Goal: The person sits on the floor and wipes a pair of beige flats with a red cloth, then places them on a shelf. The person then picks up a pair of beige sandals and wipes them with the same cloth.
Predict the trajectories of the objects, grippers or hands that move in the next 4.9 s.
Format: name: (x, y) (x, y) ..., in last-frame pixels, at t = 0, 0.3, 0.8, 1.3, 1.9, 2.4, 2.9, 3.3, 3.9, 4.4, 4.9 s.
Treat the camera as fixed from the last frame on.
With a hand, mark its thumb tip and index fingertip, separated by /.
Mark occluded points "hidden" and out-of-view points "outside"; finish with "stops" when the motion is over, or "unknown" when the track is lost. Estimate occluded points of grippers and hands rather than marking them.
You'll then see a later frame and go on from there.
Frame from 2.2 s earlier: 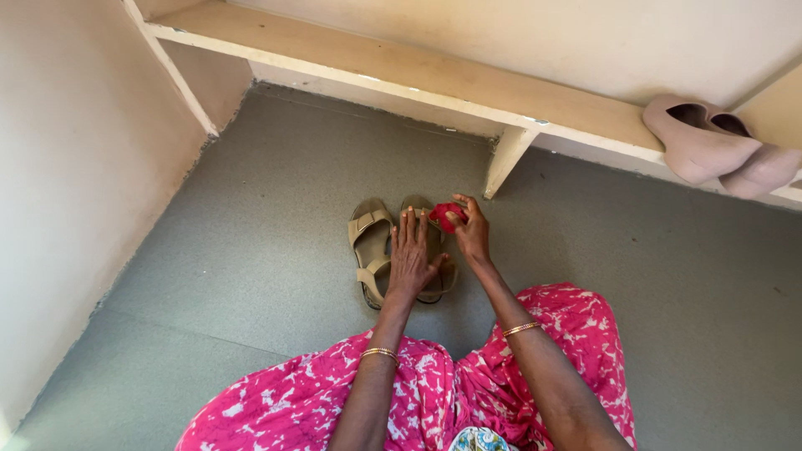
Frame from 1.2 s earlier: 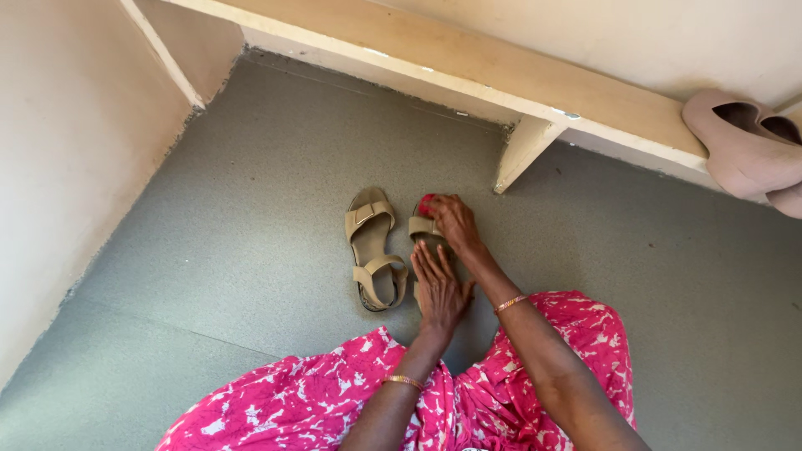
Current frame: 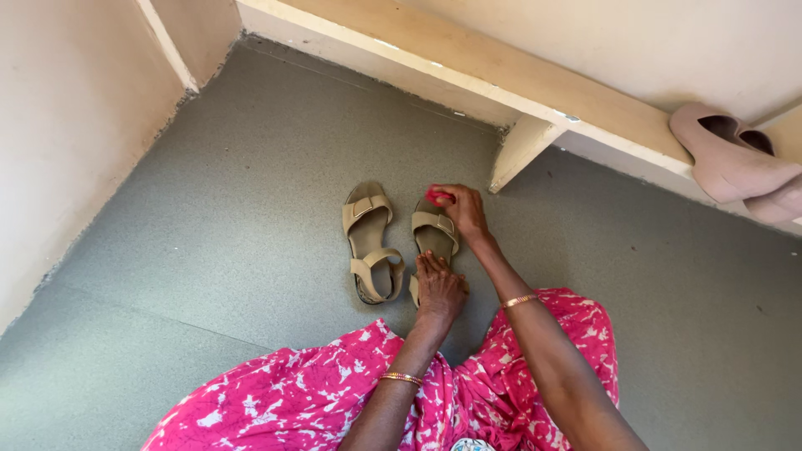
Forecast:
red cloth: (439, 195) (445, 214) (449, 228) (427, 234) (436, 242) (442, 248) (437, 282) (438, 275) (463, 264) (430, 255) (420, 243)
left hand: (460, 275)/(438, 252) (466, 277)/(440, 253) (464, 275)/(440, 250) (438, 294)/(433, 267) (433, 288)/(431, 266) (404, 255)/(406, 234) (419, 264)/(424, 260) (420, 261)/(420, 259) (454, 294)/(433, 257) (433, 284)/(430, 270) (450, 306)/(433, 270)
right hand: (435, 202)/(429, 193) (442, 221)/(438, 209) (458, 240)/(453, 225) (432, 244)/(429, 232) (442, 253)/(438, 244) (446, 265)/(437, 253) (449, 291)/(443, 278) (453, 291)/(443, 285) (472, 261)/(476, 251) (433, 253)/(430, 245) (429, 247)/(428, 236)

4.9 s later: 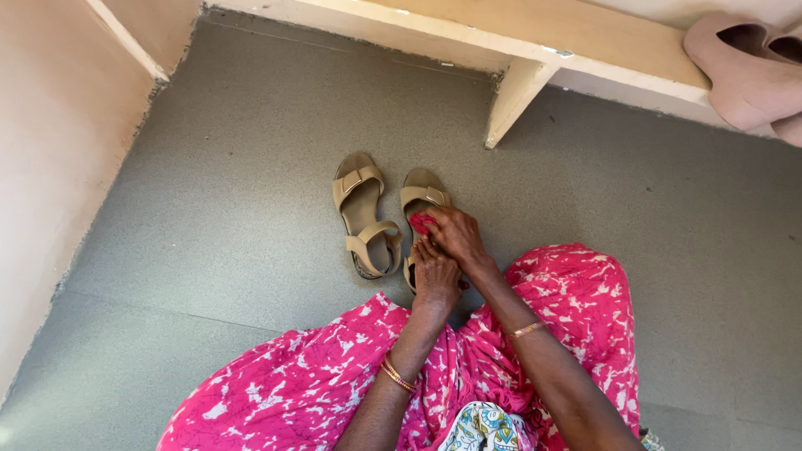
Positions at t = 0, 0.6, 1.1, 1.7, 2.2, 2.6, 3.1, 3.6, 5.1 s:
red cloth: (421, 223) (448, 205) (419, 198) (410, 190) (435, 203) (463, 209) (441, 204) (439, 201) (408, 195)
beige strappy sandal, right foot: (425, 223) (427, 241) (427, 236) (426, 237) (430, 232) (432, 234) stops
left hand: (460, 285)/(438, 248) (455, 251)/(430, 203) (458, 254)/(432, 213) (468, 260)/(433, 215) (468, 258)/(435, 213) (465, 258)/(433, 218) (461, 260)/(434, 216) stops
right hand: (430, 226)/(428, 214) (449, 204)/(450, 195) (428, 197)/(421, 184) (424, 188)/(409, 180) (429, 205)/(420, 201) (461, 212)/(451, 205) (450, 210)/(442, 198) (441, 213)/(444, 204) (415, 200)/(409, 196)

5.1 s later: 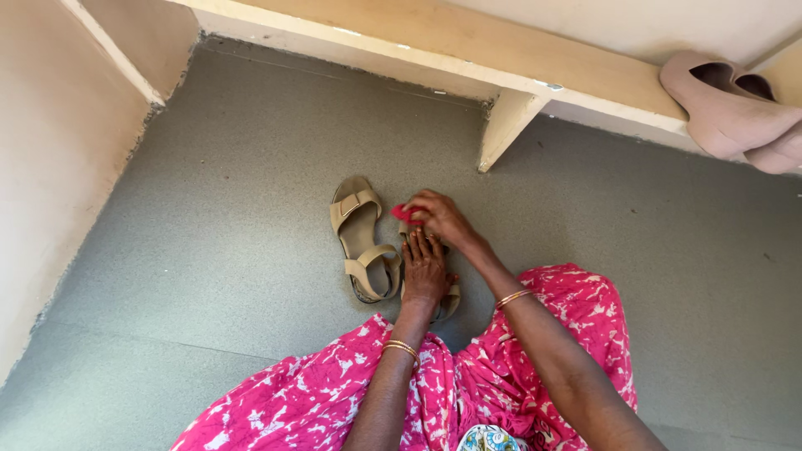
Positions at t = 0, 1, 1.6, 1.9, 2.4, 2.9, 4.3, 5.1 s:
red cloth: (406, 213) (465, 224) (441, 229) (442, 230) (452, 324) (425, 393) (421, 252) (418, 226)
beige strappy sandal, right foot: (426, 256) (428, 251) (421, 248) (418, 252) (434, 255) (434, 255) (427, 248) (428, 240)
left hand: (456, 278)/(432, 233) (450, 248)/(447, 215) (426, 237)/(434, 221) (424, 244)/(431, 226) (503, 154)/(486, 119) (306, 123)/(354, 105) (414, 303)/(413, 274) (416, 309)/(425, 287)
right hand: (414, 217)/(407, 214) (462, 221)/(464, 213) (438, 230)/(442, 223) (440, 230)/(443, 223) (456, 292)/(419, 303) (403, 363)/(366, 367) (432, 257)/(422, 249) (432, 243)/(420, 231)

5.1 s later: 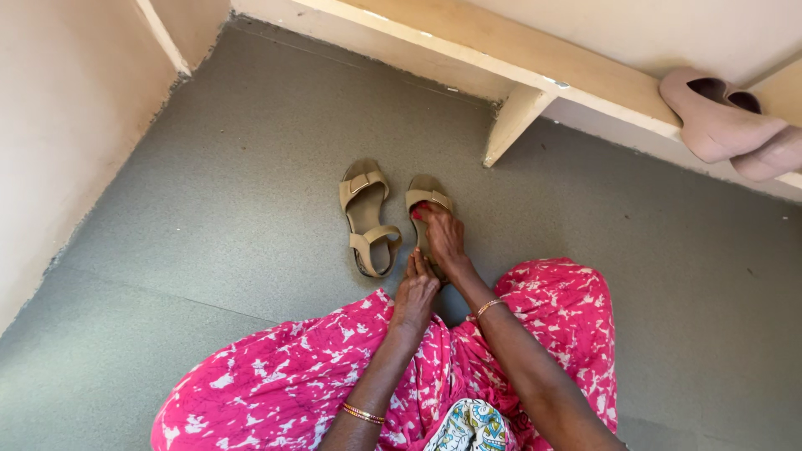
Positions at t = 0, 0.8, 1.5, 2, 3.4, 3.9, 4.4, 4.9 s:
red cloth: (421, 210) (417, 224) (437, 226) (465, 229) (488, 245) stops
beige strappy sandal, right foot: (430, 223) (424, 226) (428, 228) (430, 230) (425, 227) (430, 223) (573, 136) (625, 81)
beige strappy sandal, left foot: (367, 218) (367, 218) (367, 218) (367, 218) (368, 221) (365, 206) (447, 139) (576, 64)
left hand: (414, 288)/(424, 269) (409, 281)/(418, 251) (430, 278)/(414, 252) (431, 278)/(423, 259) (377, 287)/(374, 263) (392, 257)/(366, 239) (465, 203)/(432, 180) (588, 112)/(583, 85)
right hand: (433, 228)/(422, 216) (425, 235)/(424, 224) (437, 232)/(440, 223) (462, 228)/(468, 220) (404, 245)/(440, 223) (418, 241)/(443, 221) (570, 162)/(591, 143) (630, 72)/(641, 78)

